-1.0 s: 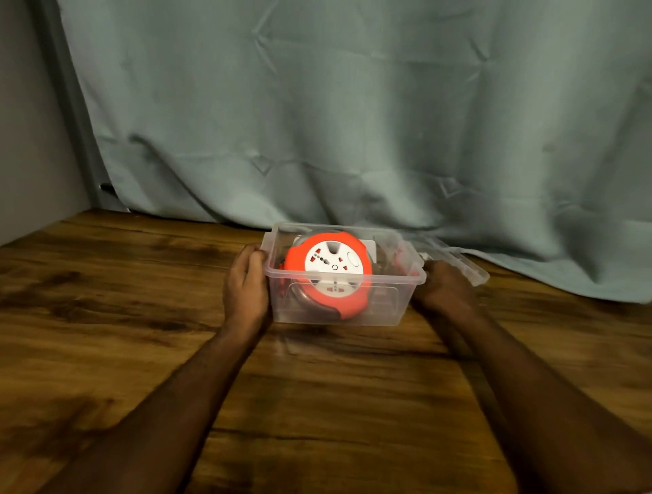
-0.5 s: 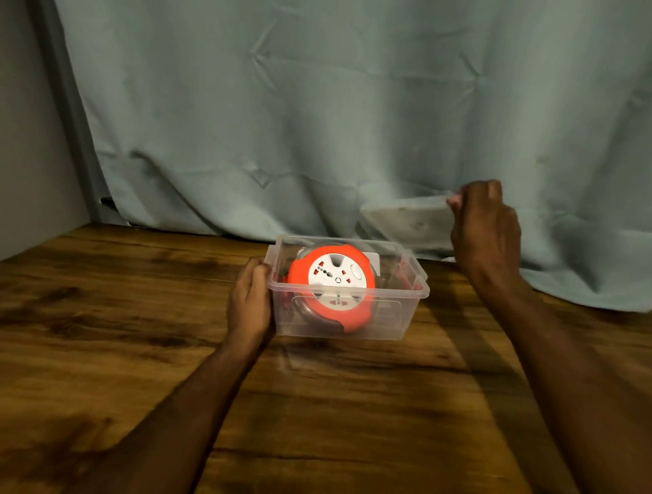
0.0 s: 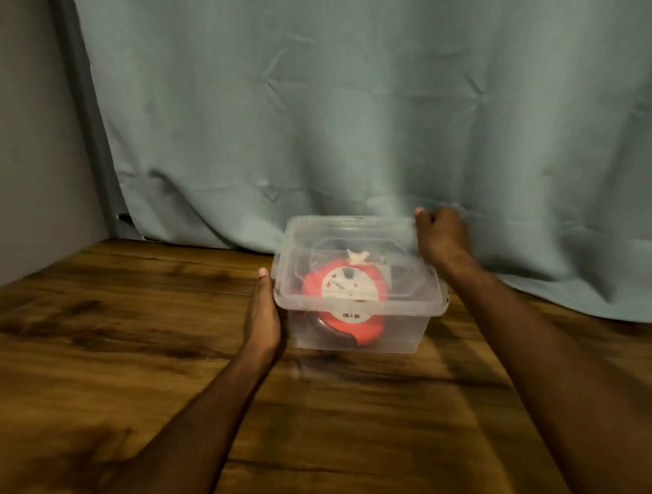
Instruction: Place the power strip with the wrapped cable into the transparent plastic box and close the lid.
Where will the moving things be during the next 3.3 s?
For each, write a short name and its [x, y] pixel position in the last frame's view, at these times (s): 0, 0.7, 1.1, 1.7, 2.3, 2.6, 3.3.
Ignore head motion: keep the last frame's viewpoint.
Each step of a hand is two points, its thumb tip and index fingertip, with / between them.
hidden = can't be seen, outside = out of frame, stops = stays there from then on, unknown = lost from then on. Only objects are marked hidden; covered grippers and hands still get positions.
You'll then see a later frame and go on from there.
left hand: [271, 271]/[284, 276] [292, 278]/[297, 256] [306, 258]/[305, 237] [339, 259]/[305, 239] [320, 254]/[290, 235] [301, 243]/[278, 255] [304, 248]/[287, 249]
right hand: [421, 208]/[421, 228] [372, 248]/[381, 254] [373, 248]/[379, 255] [398, 262]/[403, 297] [424, 254]/[433, 254] [424, 252]/[434, 253] [428, 259]/[435, 255]

